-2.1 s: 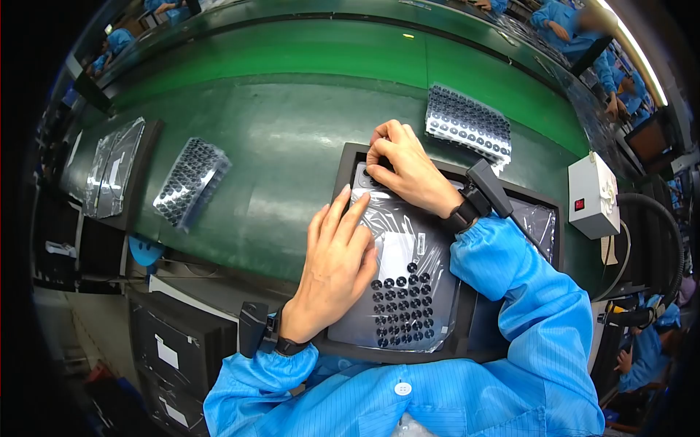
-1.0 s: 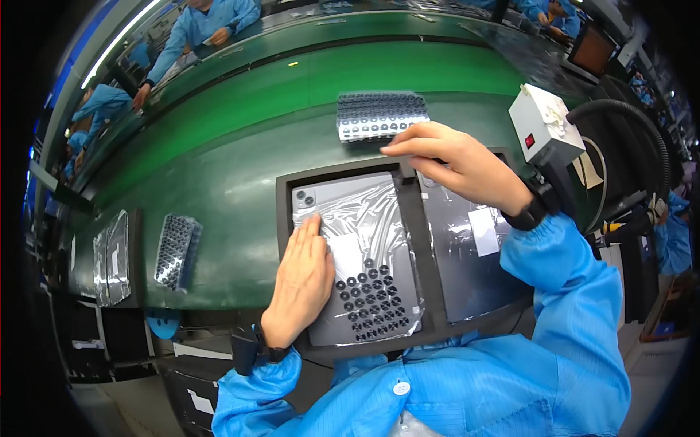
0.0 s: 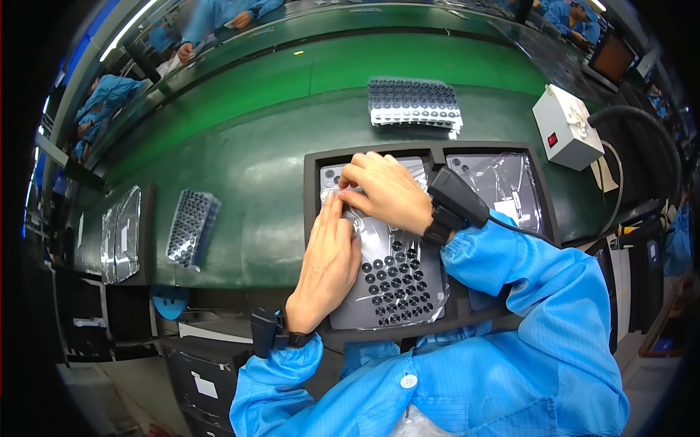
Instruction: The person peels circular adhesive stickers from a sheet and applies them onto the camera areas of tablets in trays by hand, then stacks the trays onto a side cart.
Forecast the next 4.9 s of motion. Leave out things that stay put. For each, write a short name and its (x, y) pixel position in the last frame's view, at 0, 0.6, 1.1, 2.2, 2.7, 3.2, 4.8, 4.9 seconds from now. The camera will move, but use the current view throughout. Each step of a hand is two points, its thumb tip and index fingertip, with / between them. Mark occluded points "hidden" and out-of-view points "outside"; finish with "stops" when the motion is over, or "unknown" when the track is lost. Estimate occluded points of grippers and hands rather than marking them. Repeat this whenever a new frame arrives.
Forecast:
black foam tray with two tablets: (440, 235) (440, 235) (440, 235) (443, 236) (406, 283) (198, 430) (214, 422) (213, 421)
clear sheet of black round stickers: (396, 286) (396, 286) (377, 247) (372, 348) (363, 388) outside outside outside
left hand: (353, 239)/(348, 224) (349, 237)/(345, 223) (338, 199)/(334, 191) (314, 310)/(317, 311) (310, 383)/(308, 383) outside outside outside
right hand: (344, 196)/(347, 185) (333, 168)/(336, 162) (499, 182)/(495, 174) (552, 274)/(553, 248) (534, 290)/(534, 257) (211, 375)/(194, 339) (213, 360)/(231, 349) (213, 361)/(233, 350)

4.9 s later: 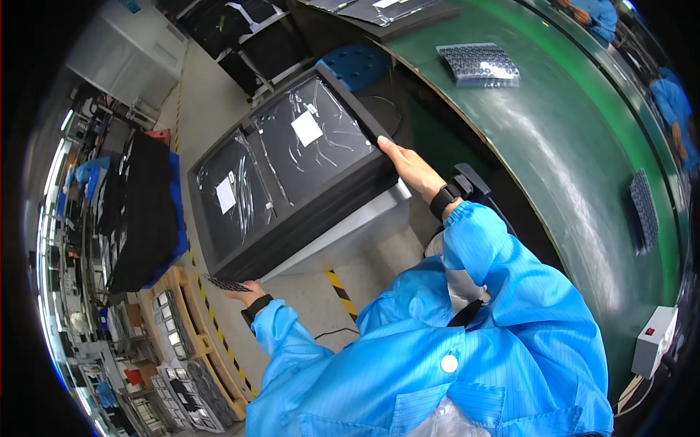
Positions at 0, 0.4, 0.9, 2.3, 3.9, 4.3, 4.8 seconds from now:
black foam tray with two tablets: (266, 169) (265, 171) (262, 174) (267, 167) (302, 112) hidden hidden
clear sheet of black round stickers: (227, 284) (228, 289) (259, 269) (408, 178) (533, 355) outside outside
left hand: (224, 278)/(216, 272) (223, 283)/(221, 279) (195, 294)/(207, 280) (263, 272)/(247, 265) (361, 162)/(370, 152) (426, 189)/(432, 178) (552, 409)/(559, 395)
right hand: (381, 136)/(383, 153) (381, 139)/(388, 161) (417, 232)/(413, 190) (414, 164)/(401, 171) (548, 356)/(538, 355) outside outside

